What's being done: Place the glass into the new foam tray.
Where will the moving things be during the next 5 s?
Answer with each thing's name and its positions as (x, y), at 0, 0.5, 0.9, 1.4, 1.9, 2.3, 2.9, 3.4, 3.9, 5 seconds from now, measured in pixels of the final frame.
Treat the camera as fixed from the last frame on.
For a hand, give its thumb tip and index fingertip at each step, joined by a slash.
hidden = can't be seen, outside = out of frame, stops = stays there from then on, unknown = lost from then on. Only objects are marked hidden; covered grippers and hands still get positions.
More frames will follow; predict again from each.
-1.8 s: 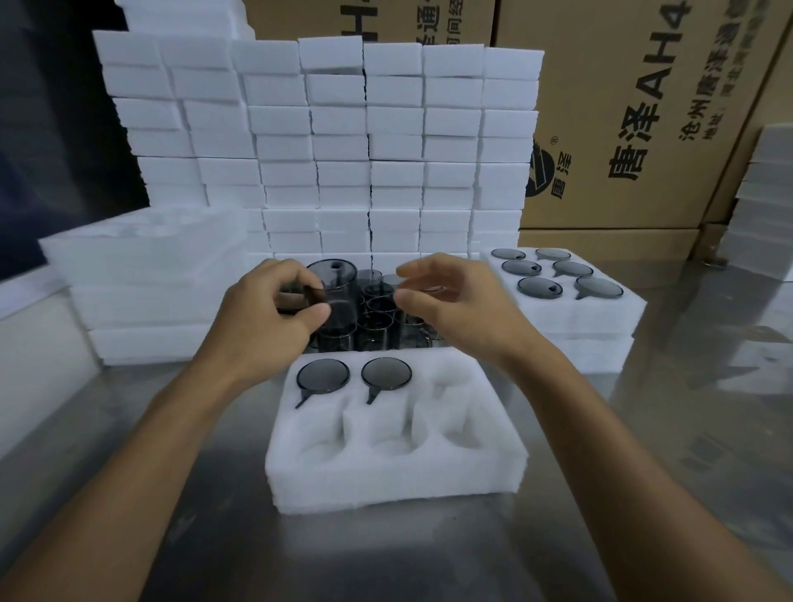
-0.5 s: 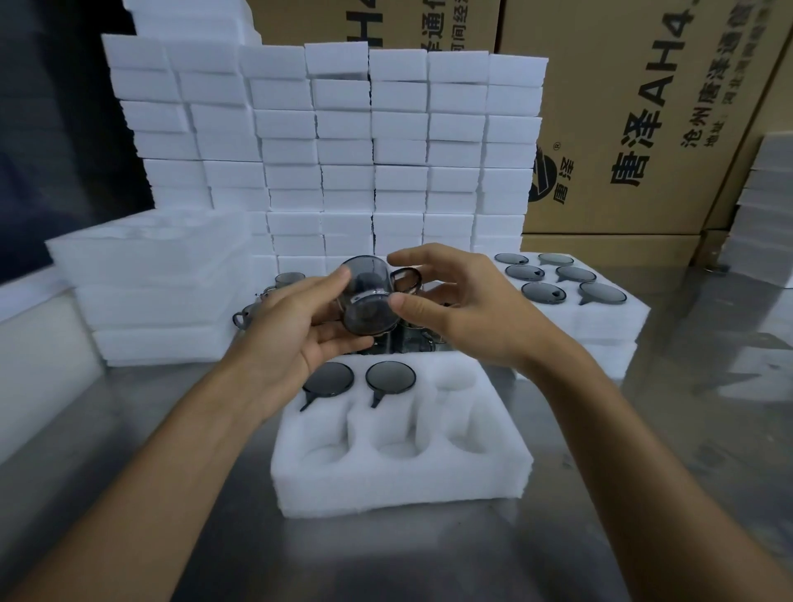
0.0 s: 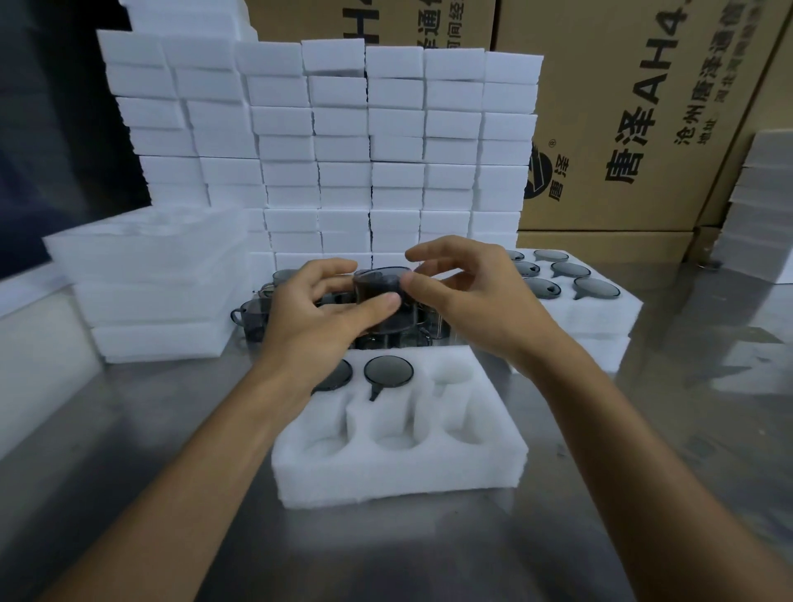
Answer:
smoky glass mug: (384, 299) (423, 316) (442, 315) (460, 331) (458, 353) (453, 361) (449, 365) (449, 372) stops
left hand: (394, 298)/(361, 264) (411, 318)/(394, 286) (399, 306)/(406, 294) (428, 322)/(433, 300) (438, 370)/(444, 317) (435, 377)/(422, 319) (436, 373)/(424, 330) (435, 376)/(427, 360) (419, 364)/(413, 346) (271, 324)/(275, 322)
right hand: (403, 275)/(405, 258) (455, 307)/(441, 297) (469, 311)/(466, 304) (465, 335)/(468, 292) (456, 366)/(464, 318) (449, 373)/(458, 325) (447, 374)/(453, 333) (444, 375)/(453, 356) (445, 374)/(457, 358) (329, 331)/(331, 308)

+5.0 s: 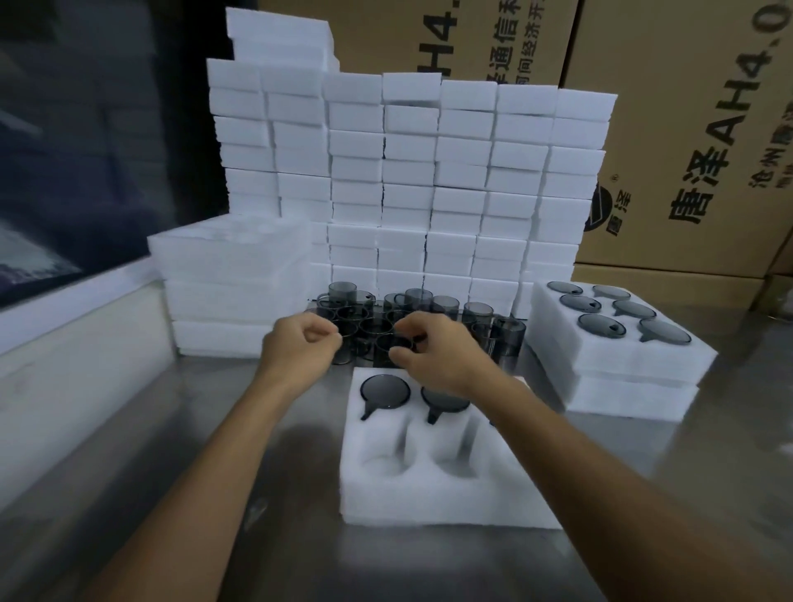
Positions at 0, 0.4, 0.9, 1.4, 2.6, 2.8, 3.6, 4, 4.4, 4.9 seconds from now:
smoky glass mug: (377, 349) (374, 348) (403, 321) (449, 301) (430, 324) (432, 331) (380, 426) (383, 431) (380, 436) (383, 446)
left hand: (336, 335)/(340, 333) (347, 352)/(355, 348) (406, 344)/(394, 285) (456, 333)/(446, 271) (462, 361)/(413, 314) (455, 375)/(439, 313) (351, 454)/(385, 401) (357, 464)/(393, 408) (364, 456)/(390, 413) (379, 476)/(397, 430)
right hand: (391, 348)/(392, 325) (388, 356)/(390, 355) (426, 327)/(417, 325) (459, 336)/(464, 271) (433, 336)/(445, 312) (446, 339)/(449, 314) (400, 436)/(395, 399) (399, 442)/(397, 409) (397, 453)/(396, 407) (391, 470)/(395, 426)

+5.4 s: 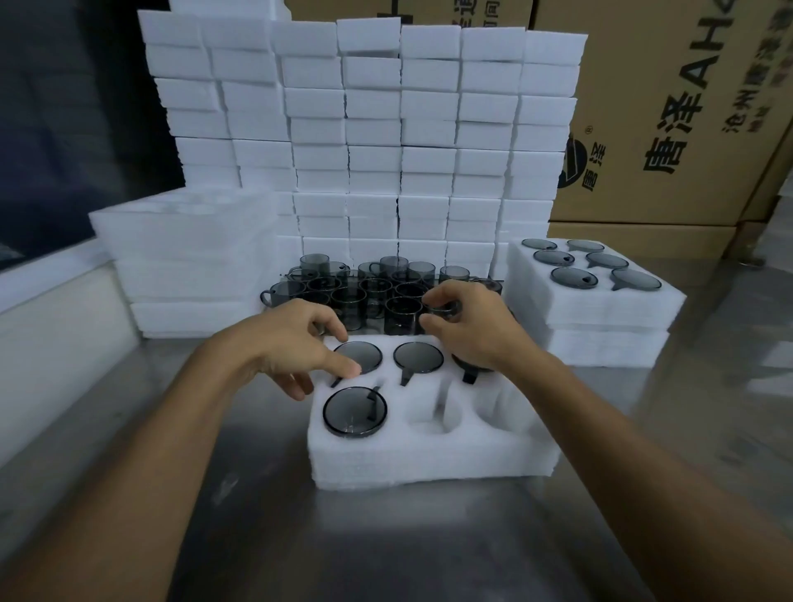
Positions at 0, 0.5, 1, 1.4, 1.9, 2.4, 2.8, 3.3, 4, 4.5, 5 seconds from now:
smoky glass mug: (403, 315) (396, 315) (390, 280) (415, 272) (470, 292) (468, 299) (457, 329) (452, 362) (441, 397) (436, 399) (437, 402)
left hand: (362, 371)/(350, 344) (378, 379)/(354, 340) (395, 306)/(367, 244) (414, 318)/(399, 252) (448, 294)/(422, 269) (439, 302)/(450, 296) (420, 337)/(428, 298) (428, 384)/(430, 319) (421, 426)/(431, 359) (436, 425)/(432, 367) (445, 435)/(429, 382)
right hand: (421, 315)/(421, 299) (399, 319)/(399, 324) (408, 283)/(402, 281) (423, 307)/(421, 240) (472, 287)/(481, 277) (494, 306)/(479, 292) (483, 313)/(471, 292) (465, 361)/(465, 326) (448, 412)/(452, 368) (445, 416)/(446, 383) (449, 423)/(441, 388)

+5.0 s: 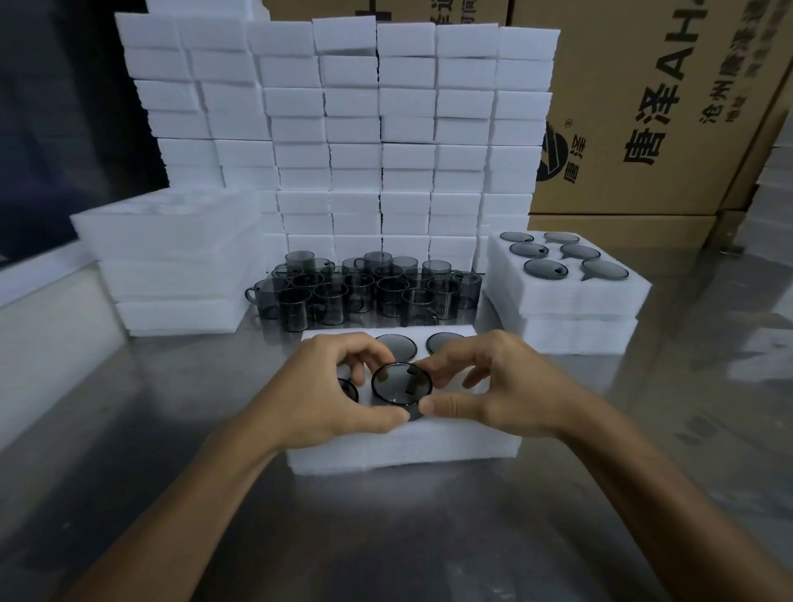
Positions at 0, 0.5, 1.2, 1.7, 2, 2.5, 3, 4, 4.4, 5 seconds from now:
smoky glass mug: (420, 307) (420, 307) (420, 307) (420, 307) (411, 305) (424, 291) (380, 313) (400, 325) (438, 338) (462, 372)
left hand: (409, 419)/(398, 370) (416, 413)/(403, 376) (401, 402)/(385, 372) (361, 335)/(353, 330) (345, 330)/(344, 328) (339, 330)/(339, 327) (387, 345)/(375, 267) (408, 303)/(405, 325) (466, 350)/(420, 309) (456, 385)/(448, 332)
right hand: (415, 408)/(410, 376) (408, 415)/(413, 385) (456, 302)/(456, 297) (433, 311)/(446, 320) (425, 313)/(433, 319) (449, 291)/(450, 304) (439, 329)/(437, 333) (429, 338)/(442, 285) (443, 336)/(452, 296) (474, 380)/(467, 333)

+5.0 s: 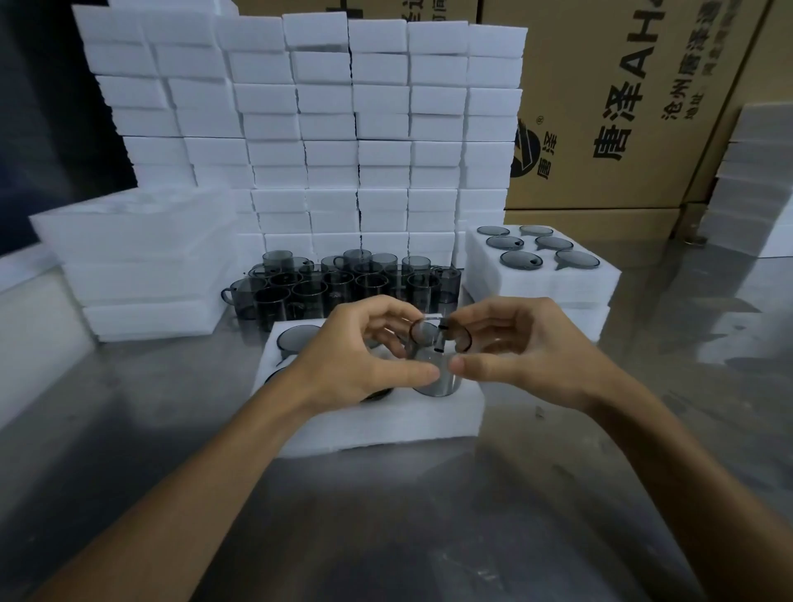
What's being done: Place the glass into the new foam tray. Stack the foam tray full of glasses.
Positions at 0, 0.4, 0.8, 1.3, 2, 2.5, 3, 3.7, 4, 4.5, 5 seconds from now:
smoky glass mug: (419, 333) (419, 333) (419, 333) (419, 333) (419, 333) (419, 333) (419, 333) (449, 329) (450, 317) (466, 279) (573, 195)
smoky glass mug: (275, 377) (275, 377) (275, 377) (275, 377) (275, 377) (275, 377) (275, 377) (321, 369) (305, 359) (314, 282) (443, 157)
smoky glass mug: (378, 393) (378, 393) (378, 393) (378, 393) (378, 393) (378, 393) (378, 393) (395, 370) (382, 361) (369, 301) (474, 180)
smoky glass mug: (439, 356) (437, 360) (436, 361) (437, 364) (432, 374) (438, 376) (438, 376) (463, 373) (458, 363) (436, 323) (513, 211)
white foam tray: (369, 386) (369, 386) (369, 386) (369, 386) (369, 386) (369, 386) (380, 385) (396, 374) (388, 367) (396, 318) (518, 208)
left hand: (436, 374)/(427, 323) (441, 371)/(437, 328) (442, 380)/(435, 332) (433, 376)/(437, 338) (433, 379)/(429, 349) (334, 328)/(294, 318) (340, 347)/(307, 366) (349, 344)/(321, 339) (341, 342)/(339, 338) (276, 282)/(301, 298) (322, 331)/(328, 336)
right hand: (453, 368)/(446, 323) (446, 359)/(442, 329) (445, 369)/(443, 337) (444, 373)/(438, 347) (437, 388)/(433, 355) (435, 370)/(444, 342) (440, 360)/(456, 354) (462, 357)/(465, 357) (465, 346)/(451, 352) (456, 325)/(470, 290) (539, 222)/(594, 217)

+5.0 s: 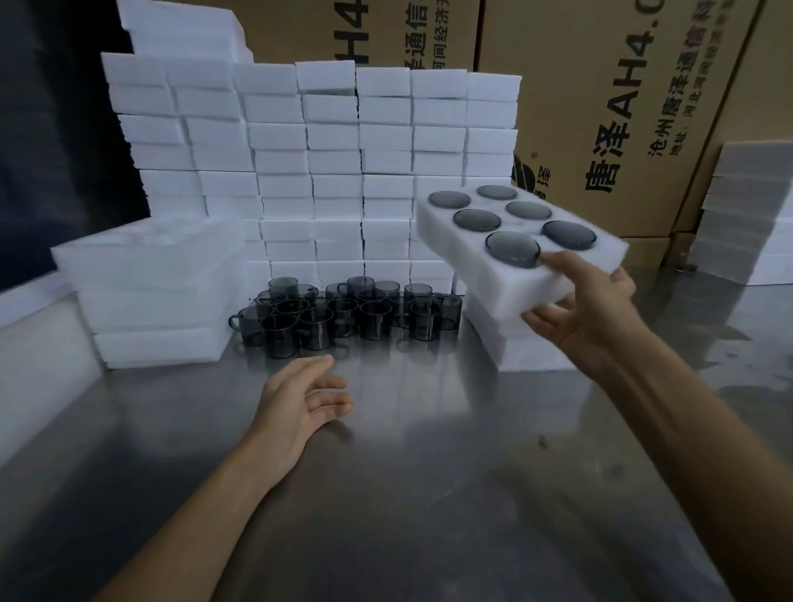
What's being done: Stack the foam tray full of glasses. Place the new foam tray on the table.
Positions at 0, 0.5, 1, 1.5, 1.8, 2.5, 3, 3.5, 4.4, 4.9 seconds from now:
smoky glass mug: (569, 233) (586, 239) (586, 238) (584, 247) stops
smoky glass mug: (449, 199) (491, 225) stops
smoky glass mug: (477, 220) (506, 233) (507, 235) stops
smoky glass mug: (513, 248) (526, 244) (529, 246) stops
white foam tray: (518, 245) (545, 257) stops
white foam tray: (150, 252) (150, 252) (150, 252) (150, 252) (150, 252) (148, 254) (137, 239) (282, 269) (410, 381) (389, 398)
left hand: (330, 360)/(336, 364) (331, 363)/(337, 364) (332, 367)/(338, 366) (331, 371)/(338, 368) (307, 370)/(316, 371) (202, 272)/(178, 242) (183, 248)/(162, 242) (300, 283)/(281, 265) (337, 403)/(327, 396) (300, 369)/(302, 357)
right hand: (538, 258)/(589, 253) (542, 239)/(609, 263) (548, 230)/(615, 254) (533, 306)/(539, 307) (412, 370)/(415, 374) (386, 365)/(389, 371) (392, 364)/(394, 370) (430, 349)/(432, 356) (472, 345)/(467, 339) (458, 353)/(457, 347)

